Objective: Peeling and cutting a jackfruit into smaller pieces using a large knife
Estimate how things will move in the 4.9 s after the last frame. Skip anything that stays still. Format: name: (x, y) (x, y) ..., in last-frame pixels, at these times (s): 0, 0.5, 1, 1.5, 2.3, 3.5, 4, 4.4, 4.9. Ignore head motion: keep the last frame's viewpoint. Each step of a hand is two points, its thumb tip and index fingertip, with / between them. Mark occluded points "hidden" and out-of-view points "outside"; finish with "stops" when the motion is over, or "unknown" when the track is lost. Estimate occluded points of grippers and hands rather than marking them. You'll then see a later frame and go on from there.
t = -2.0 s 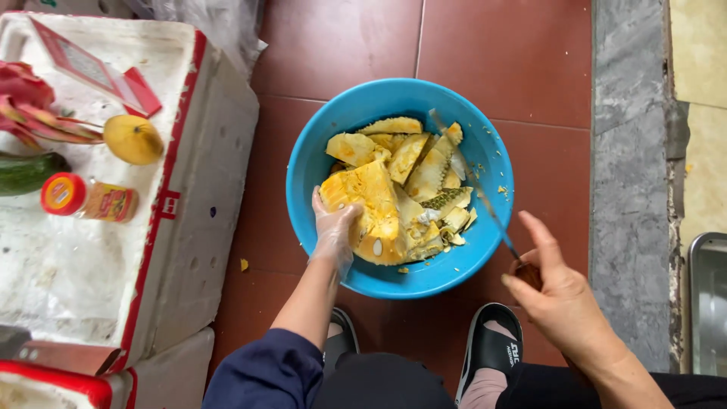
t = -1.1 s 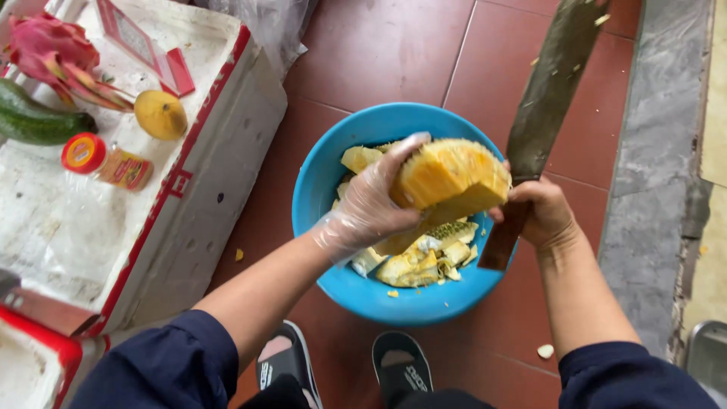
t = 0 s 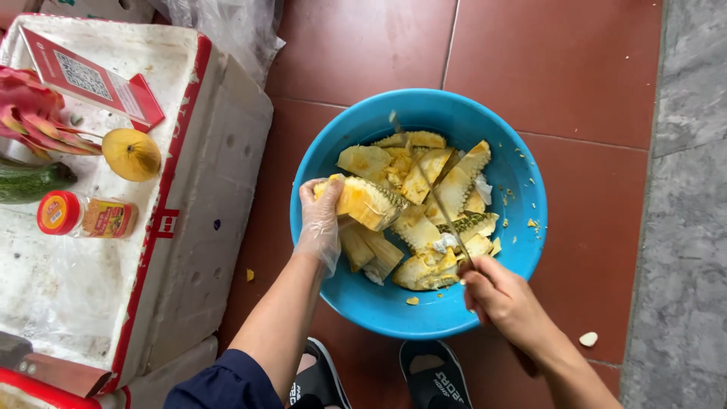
large jackfruit chunk: (363, 203) (367, 198) (381, 198) (371, 206) (369, 218) (353, 219) (358, 219) (364, 217) (368, 214)
large knife with wooden handle: (448, 222) (440, 254) (442, 254) (408, 232) (410, 243) (395, 233) (400, 224) (447, 256) (416, 264)
left hand: (339, 177)/(325, 183) (339, 171)/(345, 164) (379, 217)/(366, 156) (349, 208)/(361, 186) (337, 225)/(350, 200) (369, 207)/(311, 179) (361, 208)/(327, 185) (372, 226)/(333, 170) (349, 170)/(313, 179)
right hand: (465, 271)/(460, 283) (460, 292)/(477, 301) (461, 291)/(480, 304) (429, 259)/(446, 277) (423, 270)/(446, 289) (399, 248)/(417, 273) (401, 235)/(419, 268) (454, 249)/(447, 292) (437, 298)/(458, 304)

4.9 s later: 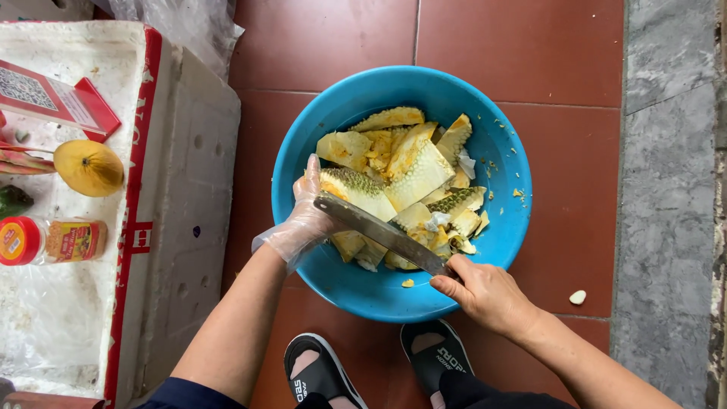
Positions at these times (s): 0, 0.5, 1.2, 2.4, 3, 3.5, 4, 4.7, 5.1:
large jackfruit chunk: (352, 202) (354, 200) (354, 198) (362, 207) (357, 233) (340, 205) (350, 173) stops
large knife with wooden handle: (407, 247) (377, 222) (396, 232) (397, 209) (393, 229) (427, 239) (423, 202) (414, 192) (425, 194)
left hand: (327, 159)/(291, 173) (318, 156)/(356, 181) (367, 221)/(314, 163) (377, 226)/(334, 167) (370, 222)/(308, 201) (340, 195)/(299, 172) (357, 168)/(304, 150) (352, 170)/(309, 151) (339, 168)/(296, 152)
right hand: (432, 278)/(452, 281) (396, 244)/(420, 261) (414, 258)/(439, 278) (399, 220)/(423, 254) (396, 236)/(415, 263) (442, 259)/(463, 275) (456, 245)/(430, 214) (442, 226)/(413, 191) (440, 207)/(411, 179)

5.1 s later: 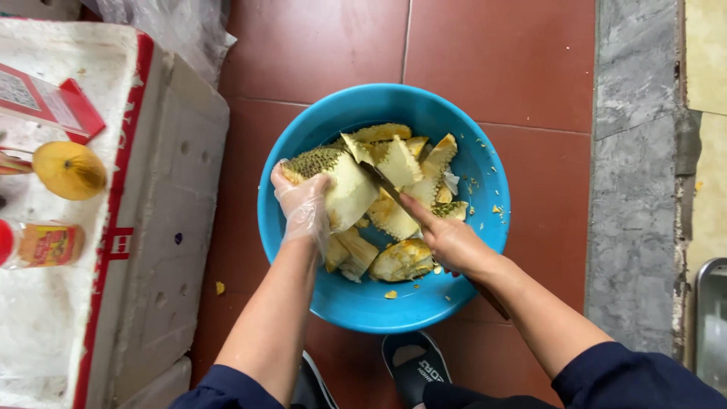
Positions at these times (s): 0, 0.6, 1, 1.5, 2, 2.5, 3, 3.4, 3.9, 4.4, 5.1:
large jackfruit chunk: (335, 186) (341, 181) (344, 173) (350, 168) (351, 168) (357, 169) (362, 176) (361, 194) (371, 185) (370, 184) (367, 193)
large knife with wooden handle: (411, 209) (419, 208) (398, 214) (370, 183) (364, 177) (374, 177) (386, 175) (428, 229) (418, 234) (399, 203) (421, 219)
left hand: (329, 180)/(286, 163) (354, 197)/(290, 143) (299, 130)/(301, 156) (358, 165)/(324, 148) (364, 180)/(322, 145) (373, 181)/(335, 144) (377, 209)/(353, 157) (365, 227)/(326, 159) (381, 188)/(356, 163) (384, 201)/(357, 164) (377, 211)/(357, 178)
right hand: (426, 222)/(398, 194) (445, 241)/(425, 203) (441, 245)/(401, 222) (405, 213)/(366, 191) (391, 204)/(356, 175) (400, 213)/(369, 178) (409, 206)/(383, 174) (434, 243)/(427, 198) (454, 281)/(424, 249) (427, 243)/(399, 207) (440, 253)/(423, 213)

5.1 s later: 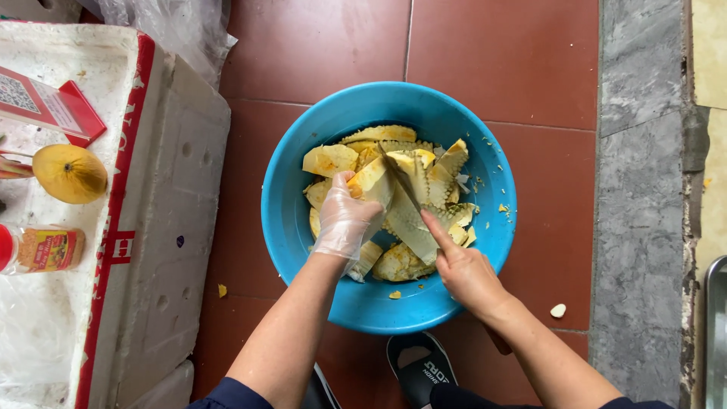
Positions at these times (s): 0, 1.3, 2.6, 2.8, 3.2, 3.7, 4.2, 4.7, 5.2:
large jackfruit chunk: (370, 193) (359, 224) (366, 243) (363, 247) (361, 244) (362, 240) (360, 239) (364, 245) (356, 265)
large knife with wooden handle: (426, 218) (409, 216) (449, 233) (422, 258) (473, 260) (475, 266) (444, 298) (441, 266) (413, 258)
left hand: (381, 211)/(360, 178) (387, 222)/(363, 180) (374, 222)/(366, 211) (373, 228)/(364, 218) (362, 219)/(356, 220) (353, 213)/(358, 210) (351, 212)/(364, 211) (353, 218)/(365, 215) (354, 243)/(349, 240)
right hand: (445, 252)/(427, 212) (418, 232)/(392, 199) (468, 275)/(453, 223) (449, 303)/(431, 255) (496, 309)/(494, 251) (501, 309)/(482, 262) (496, 348)/(471, 309) (487, 312)/(462, 280) (454, 289)/(417, 261)

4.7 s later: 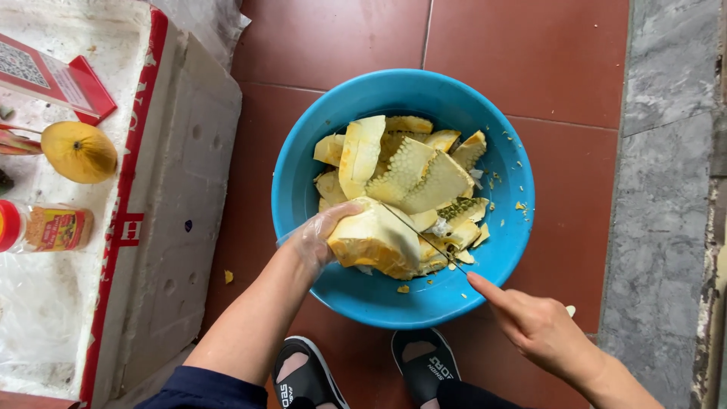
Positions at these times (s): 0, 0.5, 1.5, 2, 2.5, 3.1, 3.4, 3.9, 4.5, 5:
large jackfruit chunk: (374, 237) (365, 258) (371, 260) (357, 260) (356, 269) (349, 266) (347, 262) (339, 260) (330, 253) (343, 267)
large knife with wooden handle: (452, 262) (424, 253) (451, 248) (447, 259) (470, 256) (451, 256) (444, 249) (465, 240) (449, 261) (408, 205)
left hand: (365, 210)/(376, 208) (364, 235)/(358, 232) (372, 244)/(364, 220) (339, 237)/(363, 229) (341, 248)/(374, 230) (334, 246)/(364, 228) (337, 249)/(365, 227) (330, 258)/(354, 209) (307, 236)/(354, 192) (322, 239)/(363, 179)
right hand: (497, 311)/(474, 278) (464, 286)/(428, 256) (469, 265)/(441, 228) (493, 289)/(457, 265) (485, 271)/(467, 228) (489, 304)/(464, 266) (484, 287)/(454, 255) (488, 279)/(475, 234) (480, 304)/(466, 271) (457, 252)/(433, 224)

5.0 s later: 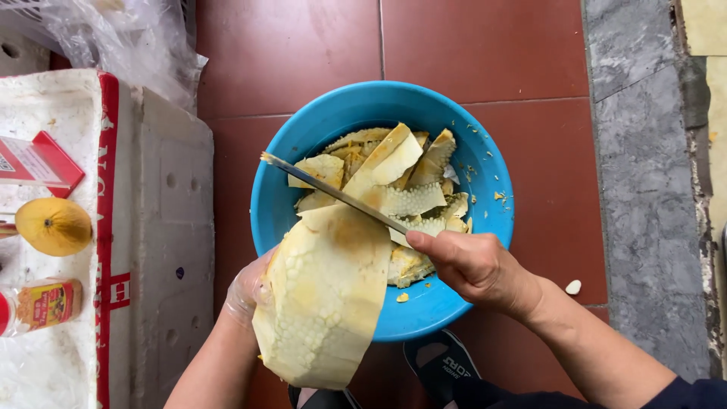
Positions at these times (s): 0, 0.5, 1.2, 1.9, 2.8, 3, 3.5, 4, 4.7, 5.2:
large jackfruit chunk: (323, 294) (325, 247) (337, 268) (323, 256) (310, 231) (306, 229) (308, 226) (316, 226) (314, 221) (358, 261)
large knife with wooden handle: (381, 218) (456, 241) (388, 227) (433, 223) (437, 276) (430, 272) (386, 255) (382, 248) (366, 235) (407, 199)
left hand: (293, 273)/(331, 200) (307, 278)/(314, 190) (335, 294)/(327, 224) (291, 263)/(309, 244) (272, 221)/(283, 216) (270, 223)/(278, 210) (270, 224)/(274, 203) (271, 225)/(273, 206) (263, 223)/(268, 203) (338, 261)/(333, 217)
right hand: (438, 256)/(408, 233) (489, 291)/(502, 225) (418, 269)/(430, 190) (464, 269)/(462, 207) (459, 306)/(466, 260) (447, 301)/(469, 261) (395, 282)/(427, 251) (393, 276)/(425, 245) (377, 265)/(412, 236) (414, 205)/(419, 225)

